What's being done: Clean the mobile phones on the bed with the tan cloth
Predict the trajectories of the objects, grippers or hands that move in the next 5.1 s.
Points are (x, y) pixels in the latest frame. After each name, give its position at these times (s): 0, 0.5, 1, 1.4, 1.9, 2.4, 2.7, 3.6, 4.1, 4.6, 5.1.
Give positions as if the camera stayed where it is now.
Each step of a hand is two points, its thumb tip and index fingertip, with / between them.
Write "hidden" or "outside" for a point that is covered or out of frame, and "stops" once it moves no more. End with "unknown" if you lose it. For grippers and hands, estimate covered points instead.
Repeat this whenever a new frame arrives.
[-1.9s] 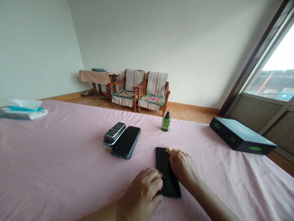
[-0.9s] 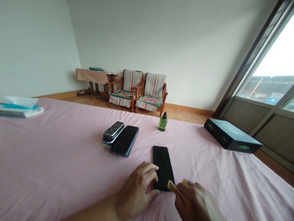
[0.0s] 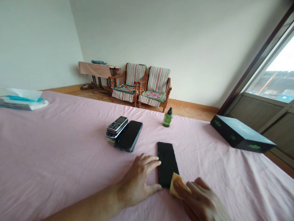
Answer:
tan cloth: (176, 185) (166, 178) (168, 179) (170, 179) (181, 181) (170, 188) (173, 189) (175, 185) (187, 173) (176, 163) (155, 152)
left hand: (160, 190)/(164, 164) (158, 186)/(165, 165) (158, 187)/(166, 171) (158, 187)/(167, 171) (161, 187)/(168, 175) (166, 185)/(172, 187) (166, 185)/(171, 188) (165, 185)/(172, 187) (163, 186)/(166, 189) (164, 196)/(167, 201) (161, 198)/(168, 195)
right hand: (185, 193)/(174, 183) (171, 187)/(164, 184) (175, 189)/(167, 184) (176, 189)/(170, 189) (186, 189)/(180, 192) (173, 193)/(169, 195) (174, 193)/(174, 201) (180, 192)/(175, 198) (189, 179)/(180, 177) (178, 166)/(172, 170) (158, 153)/(157, 159)

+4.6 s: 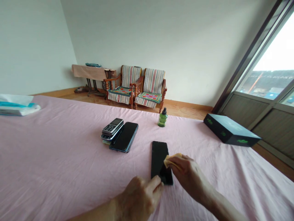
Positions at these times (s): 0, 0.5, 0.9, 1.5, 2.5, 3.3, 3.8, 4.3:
dark blue smartphone: (161, 161) (161, 166) (161, 162) (162, 161) (164, 160) (169, 160) (173, 149) (163, 157)
tan cloth: (170, 160) (150, 151) (161, 154) (171, 154) (174, 147) (180, 141) (168, 156) (183, 145)
left hand: (159, 192)/(162, 197) (156, 195)/(162, 191) (157, 193)/(163, 193) (156, 187)/(161, 182) (152, 173)/(161, 163) (161, 178)/(170, 175) (159, 176)/(169, 171) (147, 158)/(157, 157)
right hand: (171, 163)/(166, 167) (153, 152)/(152, 158) (161, 156)/(163, 164) (171, 152)/(168, 159) (175, 148)/(172, 154) (178, 145)/(173, 141) (168, 165)/(161, 157) (180, 148)/(176, 145)

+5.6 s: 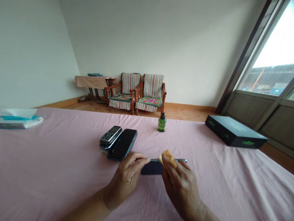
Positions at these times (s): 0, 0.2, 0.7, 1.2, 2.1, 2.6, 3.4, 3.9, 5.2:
dark blue smartphone: (159, 167) (160, 167) (162, 169) (167, 167) (161, 167) (168, 165) (163, 167) (163, 165) (166, 167)
tan cloth: (167, 158) (160, 157) (184, 158) (145, 160) (185, 156) (148, 158) (186, 157) (185, 160) (187, 164)
left hand: (142, 164)/(151, 161) (143, 164)/(152, 162) (143, 164)/(152, 163) (142, 165)/(141, 145) (143, 164)/(149, 161) (142, 164)/(140, 147) (143, 163)/(151, 160) (143, 162)/(149, 160) (153, 174)/(160, 166)
right hand: (166, 166)/(161, 157) (162, 167)/(156, 158) (186, 165)/(178, 158) (148, 168)/(139, 160) (183, 163)/(177, 156) (152, 169)/(143, 159) (188, 165)/(180, 157) (185, 161)/(187, 177) (189, 175)/(180, 164)

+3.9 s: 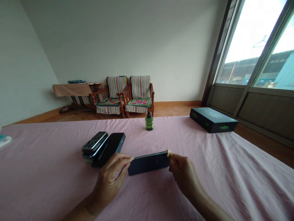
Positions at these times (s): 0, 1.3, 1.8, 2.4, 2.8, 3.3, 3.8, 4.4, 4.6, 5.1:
dark blue smartphone: (148, 163) (148, 164) (135, 174) (137, 170) (137, 158) (132, 160) (136, 157) (137, 153) (136, 156) (135, 152)
tan cloth: (170, 154) (167, 157) (152, 170) (156, 167) (155, 148) (131, 141) (144, 137) (132, 147) (144, 139) (147, 143)
left hand: (128, 164)/(134, 161) (136, 173)/(142, 163) (134, 184)/(140, 180) (125, 173)/(129, 168) (129, 153)/(130, 150) (126, 147)/(125, 141) (129, 148)/(128, 142) (127, 150)/(123, 143) (128, 148)/(125, 143) (127, 147)/(127, 141)
right hand: (169, 155)/(172, 169) (168, 166)/(161, 158) (160, 183)/(150, 167) (159, 180)/(153, 163) (156, 162)/(149, 146) (134, 148)/(127, 137) (146, 145)/(141, 133) (137, 159)/(127, 144) (145, 148)/(139, 134) (147, 149)/(145, 156)

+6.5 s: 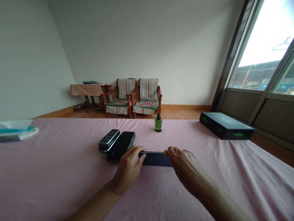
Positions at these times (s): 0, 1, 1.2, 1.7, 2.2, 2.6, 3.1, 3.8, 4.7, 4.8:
dark blue smartphone: (156, 159) (158, 160) (160, 158) (160, 158) (161, 157) (161, 158) (158, 157) (160, 154) (162, 150) (163, 150)
tan cloth: (167, 152) (163, 153) (176, 150) (169, 149) (177, 148) (157, 153) (161, 150) (179, 159) (180, 148) (179, 149)
right hand: (176, 157)/(168, 160) (173, 163)/(160, 151) (183, 159)/(172, 154) (176, 159)/(165, 148) (181, 156)/(174, 153) (163, 159)/(155, 148) (167, 161)/(159, 147) (183, 161)/(181, 168) (182, 150)/(179, 153) (183, 152)/(177, 151)

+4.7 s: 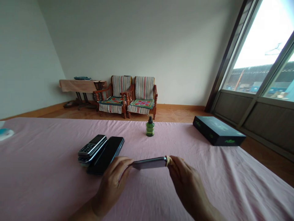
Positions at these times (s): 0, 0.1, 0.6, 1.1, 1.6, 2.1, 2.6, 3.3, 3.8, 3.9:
dark blue smartphone: (149, 163) (150, 163) (143, 170) (139, 167) (138, 168) (140, 169) (141, 168) (144, 171) (140, 170) (140, 170)
tan cloth: (169, 161) (167, 163) (160, 170) (148, 176) (150, 175) (152, 177) (149, 179) (143, 191) (157, 176) (157, 176)
left hand: (130, 167)/(135, 163) (133, 170)/(138, 164) (136, 180)/(141, 177) (134, 179)/(140, 178) (132, 177)/(138, 176) (131, 176)/(136, 175) (133, 179)/(139, 177) (135, 183)/(141, 180) (131, 178)/(136, 176) (132, 179)/(137, 177)
right hand: (170, 164)/(167, 167) (171, 168)/(166, 165) (164, 183)/(160, 167) (155, 193)/(149, 172) (157, 190)/(150, 170) (159, 190)/(151, 174) (154, 192)/(145, 180) (152, 196)/(142, 186) (161, 189)/(154, 177) (160, 190)/(153, 178)

